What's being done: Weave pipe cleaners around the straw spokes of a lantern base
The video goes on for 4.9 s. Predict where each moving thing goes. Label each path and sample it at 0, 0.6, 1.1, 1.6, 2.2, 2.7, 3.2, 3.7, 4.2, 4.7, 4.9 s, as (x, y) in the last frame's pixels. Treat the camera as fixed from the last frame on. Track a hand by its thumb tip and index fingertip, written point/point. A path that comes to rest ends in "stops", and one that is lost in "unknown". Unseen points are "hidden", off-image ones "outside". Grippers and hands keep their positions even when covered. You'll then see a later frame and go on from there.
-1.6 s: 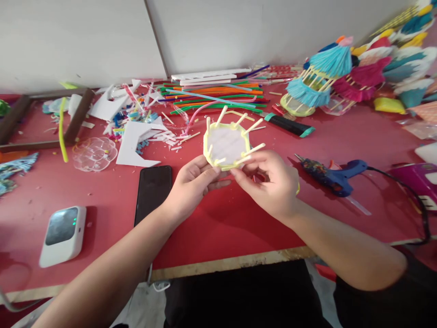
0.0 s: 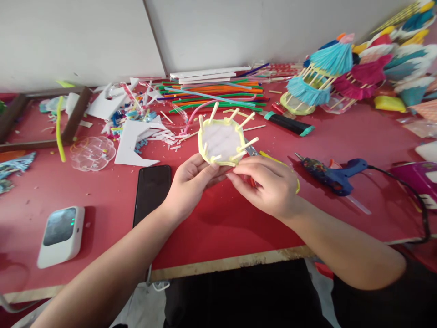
yellow-rimmed lantern base with straw spokes: (221, 141) (220, 142) (225, 138) (225, 138) (210, 134) (200, 130) (209, 134) (210, 135) (209, 136) (208, 134) (207, 133)
blue hot glue gun: (330, 176) (330, 176) (330, 176) (330, 176) (330, 175) (332, 158) (272, 163) (273, 161) (274, 161) (268, 165) (269, 164)
left hand: (224, 163)/(225, 157) (226, 166)/(221, 158) (222, 167)/(214, 155) (215, 156)/(208, 156) (207, 156)/(198, 156) (204, 153)/(193, 153) (212, 157)/(204, 151) (214, 158)/(205, 152) (213, 157)/(205, 152) (213, 156)/(204, 150) (213, 156)/(202, 149)
right hand: (231, 174)/(230, 177) (234, 171)/(225, 163) (240, 164)/(235, 152) (242, 164)/(236, 154) (351, 175)/(326, 161) (308, 161)/(309, 154) (274, 169)/(269, 164) (276, 169)/(272, 164) (276, 168)/(278, 165) (273, 169)/(268, 163) (273, 169)/(267, 163)

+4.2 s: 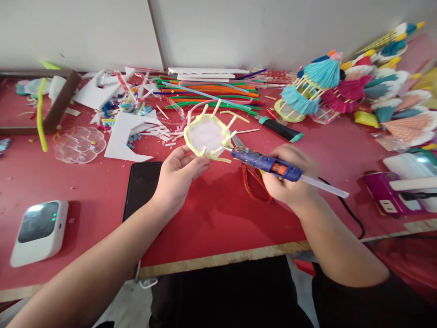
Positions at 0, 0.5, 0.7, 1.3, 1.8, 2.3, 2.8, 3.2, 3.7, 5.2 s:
yellow-rimmed lantern base with straw spokes: (206, 136) (206, 134) (205, 132) (204, 135) (209, 139) (216, 140) (220, 143) (220, 144) (222, 148) (221, 139)
blue hot glue gun: (266, 164) (261, 167) (262, 167) (301, 163) (301, 169) stops
left hand: (209, 157)/(201, 151) (209, 156)/(200, 149) (209, 156)/(199, 149) (203, 154)/(196, 151) (206, 159)/(198, 154) (213, 160)/(204, 155) (220, 164)/(210, 157) (221, 165)/(213, 158) (221, 167)/(217, 159) (230, 173)/(216, 157)
right hand: (267, 171)/(269, 168) (265, 172)/(261, 166) (265, 172)/(259, 166) (317, 168)/(297, 157) (241, 172)/(239, 166) (238, 162)/(236, 165) (240, 158)/(239, 161) (238, 160)/(241, 162) (238, 163)/(235, 164) (229, 171)/(224, 168)

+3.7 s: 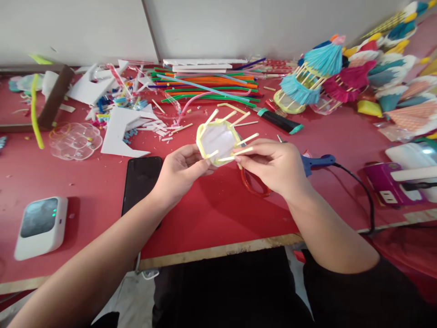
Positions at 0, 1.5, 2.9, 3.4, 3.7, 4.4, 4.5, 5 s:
yellow-rimmed lantern base with straw spokes: (218, 141) (217, 132) (219, 132) (218, 135) (216, 134) (217, 136) stops
left hand: (217, 160)/(213, 153) (226, 166)/(212, 150) (237, 181)/(227, 168) (229, 166)/(218, 154) (226, 162)/(216, 155) stops
right hand: (235, 156)/(232, 157) (225, 165)/(219, 161) (229, 160)/(229, 156) (227, 160)/(226, 157) (225, 163)/(223, 159) (224, 166)/(217, 161) stops

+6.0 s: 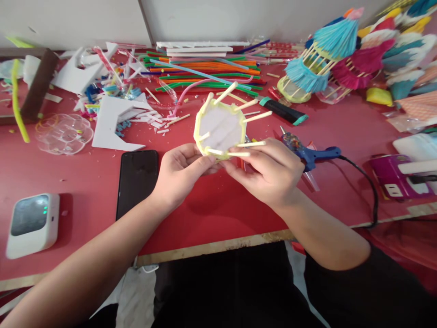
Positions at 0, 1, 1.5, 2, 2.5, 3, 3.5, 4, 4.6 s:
yellow-rimmed lantern base with straw spokes: (220, 128) (219, 127) (218, 125) (220, 125) (224, 120) (227, 120) (226, 121) (223, 122) (220, 125)
left hand: (219, 158)/(215, 155) (223, 156)/(218, 153) (221, 155)/(217, 153) (224, 155)/(218, 153) (231, 159)/(219, 150) (226, 153)/(220, 151) (222, 154)/(220, 150) (220, 151)/(217, 146) (221, 152)/(216, 149)
right hand: (225, 160)/(228, 157) (229, 154)/(227, 154) (232, 154)/(227, 156) (231, 154)/(227, 155) (230, 156)/(222, 157) (228, 157)/(225, 160) stops

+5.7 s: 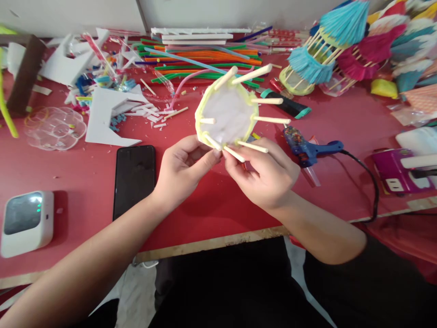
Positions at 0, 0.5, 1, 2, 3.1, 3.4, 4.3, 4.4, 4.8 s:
yellow-rimmed lantern base with straw spokes: (226, 115) (221, 115) (219, 113) (235, 104) (233, 107) (233, 107) (219, 130) (219, 127) (211, 124)
left hand: (226, 154)/(221, 149) (223, 149)/(219, 145) (222, 148)/(218, 144) (214, 144)/(203, 131) (202, 136)/(197, 143) (212, 145)/(197, 150) (191, 143)/(198, 115) (193, 144)/(196, 115) (197, 138)/(186, 115)
right hand: (227, 151)/(224, 156) (226, 150)/(226, 154) (222, 150)/(225, 156) (241, 135)/(249, 146) (245, 137)/(250, 150) (245, 136)/(251, 149) (239, 143)/(245, 152) (238, 139)/(243, 149) (234, 137)/(233, 140)

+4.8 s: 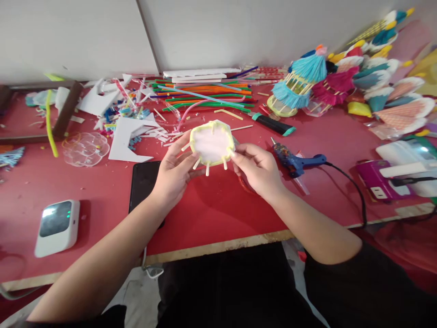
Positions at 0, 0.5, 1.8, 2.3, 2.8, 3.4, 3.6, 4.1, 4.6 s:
yellow-rimmed lantern base with straw spokes: (212, 143) (208, 152) (207, 163) stops
scissors with red and yellow handles: (244, 173) (244, 173) (246, 156) (238, 119) (234, 117) stops
black and teal utility knife: (273, 125) (273, 125) (273, 125) (273, 125) (270, 121) (306, 117) (291, 180) (253, 196) (257, 185)
left hand: (201, 154)/(192, 135) (194, 156)/(194, 145) (211, 198)/(202, 187) (197, 190)/(201, 180) (192, 204)/(199, 197) (174, 183)/(180, 174) (190, 188)/(181, 148) (216, 200)/(189, 162) (221, 226)/(201, 188)
right hand: (230, 153)/(230, 155) (307, 151)/(297, 144) (251, 178)/(248, 166) (250, 136)/(247, 135) (265, 128)/(261, 120) (292, 135)/(289, 118) (282, 186)/(271, 183) (248, 196)/(237, 177) (253, 191)/(238, 172)

